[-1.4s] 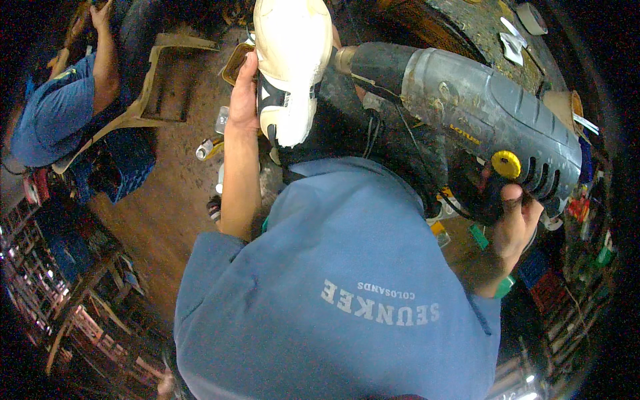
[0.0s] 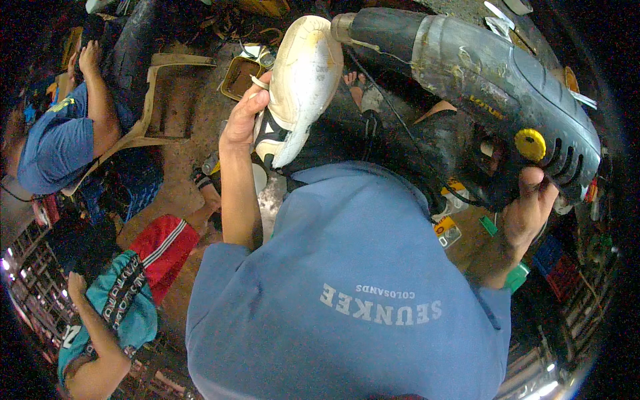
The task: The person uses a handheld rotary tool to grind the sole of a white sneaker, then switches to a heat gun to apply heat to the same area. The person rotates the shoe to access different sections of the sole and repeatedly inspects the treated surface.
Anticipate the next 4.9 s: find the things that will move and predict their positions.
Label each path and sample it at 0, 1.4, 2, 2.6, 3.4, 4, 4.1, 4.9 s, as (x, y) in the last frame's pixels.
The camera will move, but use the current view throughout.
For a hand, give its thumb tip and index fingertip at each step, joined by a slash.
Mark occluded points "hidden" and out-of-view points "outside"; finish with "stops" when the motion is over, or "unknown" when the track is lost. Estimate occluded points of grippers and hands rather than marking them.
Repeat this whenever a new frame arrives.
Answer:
grey heat gun: (490, 90) (489, 126) (486, 123) (485, 103) (464, 150) (468, 132) (473, 126) (509, 104)
white sneaker with black trim: (300, 88) (297, 92) (295, 90) (302, 88) (286, 69) (281, 69) (282, 70) (329, 81)
left hand: (263, 92)/(283, 68) (278, 116)/(288, 89) (270, 111)/(280, 88) (268, 94)/(282, 66) (248, 57)/(269, 44) (239, 59)/(266, 44) (240, 58)/(269, 44) (302, 73)/(310, 55)
right hand: (532, 166)/(533, 137) (528, 199)/(537, 169) (527, 191)/(536, 162) (526, 184)/(529, 155) (513, 210)/(525, 183) (509, 203)/(522, 173) (509, 202)/(522, 171) (524, 174)/(528, 156)

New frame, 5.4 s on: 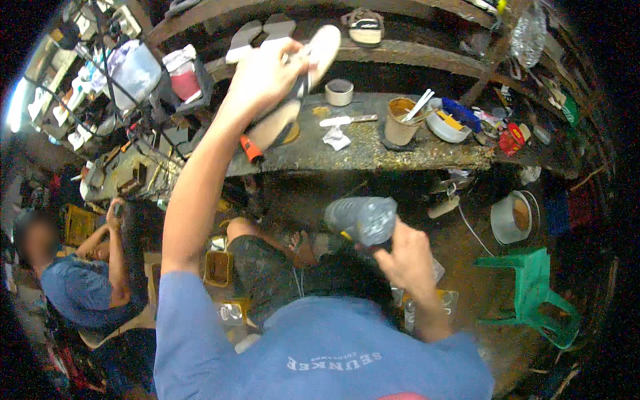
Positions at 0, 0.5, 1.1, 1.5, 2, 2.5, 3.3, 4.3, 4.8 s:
grey heat gun: (362, 220) (356, 214) (384, 209) (404, 189) (353, 189) (352, 194) (356, 226) (355, 226) (344, 209)
white sneaker with black trim: (298, 85) (307, 60) (316, 37) (316, 37) (316, 37) (316, 37) hidden hidden hidden
white sneaker with black trim: (365, 27) (365, 27) (340, 60) (217, 196) (225, 212) (224, 215) (216, 216) (217, 224) (224, 225)
left hand: (314, 61)/(297, 48) (355, 13)/(340, 12) (326, 66)/(312, 40) (200, 220)/(232, 184) (204, 221)/(218, 204) (202, 222)/(212, 205) (187, 222)/(206, 208) (191, 227)/(210, 213) (199, 234)/(219, 219)
right hand: (372, 248)/(385, 214) (362, 237)/(379, 225) (378, 231)/(398, 214) (429, 217)/(437, 201) (396, 237)/(410, 207) (393, 241)/(413, 202) (404, 253)/(415, 224) (392, 261)/(404, 240) (381, 252)/(393, 232)

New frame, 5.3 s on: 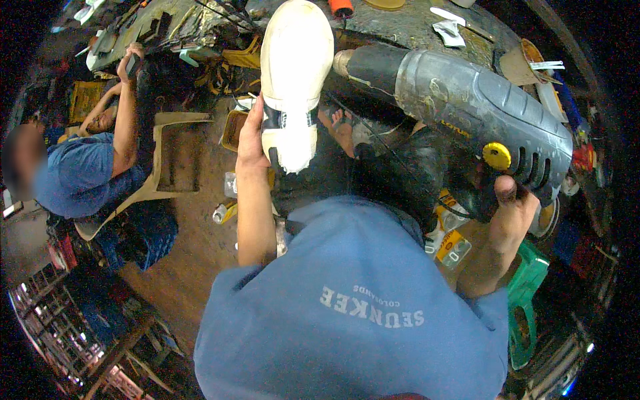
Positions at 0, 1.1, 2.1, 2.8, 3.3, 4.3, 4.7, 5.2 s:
grey heat gun: (465, 105) (481, 90) (452, 141) (483, 110) (479, 114) (463, 105) (445, 132) (448, 175)
white sneaker with black trim: (295, 88) (316, 99) (302, 87) (284, 89) (291, 94) (293, 106) (288, 101) (287, 109)
left hand: (253, 100)/(276, 86) (273, 115)/(294, 100) (269, 115)/(285, 86) (268, 130)/(264, 91) (264, 128)/(267, 91) (260, 127)/(281, 107) (248, 103)/(289, 92) (249, 105)/(287, 95)
right hand: (499, 174)/(506, 149) (518, 153)/(522, 131) (480, 204)/(497, 180) (522, 185)/(536, 160) (516, 190)/(527, 161) (490, 178)/(502, 149) (480, 196)/(485, 174) (483, 226)/(486, 203)

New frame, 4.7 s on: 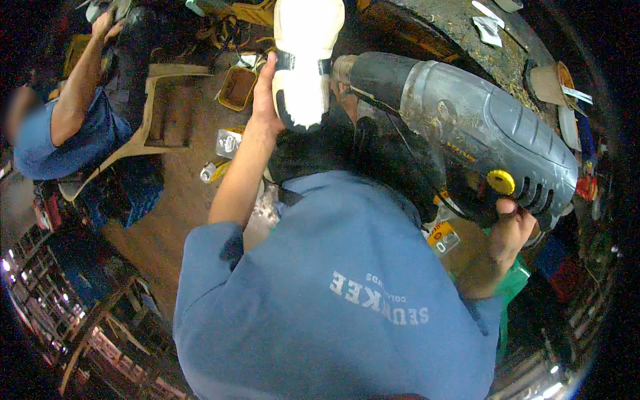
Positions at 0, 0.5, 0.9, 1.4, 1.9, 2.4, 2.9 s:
grey heat gun: (470, 125) (463, 169) (471, 138) (479, 91) outside hidden hidden
white sneaker with black trim: (304, 58) (303, 67) (304, 74) (274, 110) (219, 108) (215, 124) (222, 112)
left hand: (259, 54)/(306, 49) (260, 57)/(304, 51) (267, 75)/(297, 69) (252, 121)/(287, 112) (205, 143)/(236, 96) (194, 150)/(231, 83) (196, 142)/(243, 80)
right hand: (497, 198)/(501, 176) (492, 228)/(495, 205) (505, 218)/(500, 189) (511, 194)/(495, 133) outside outside (270, 22)/outside

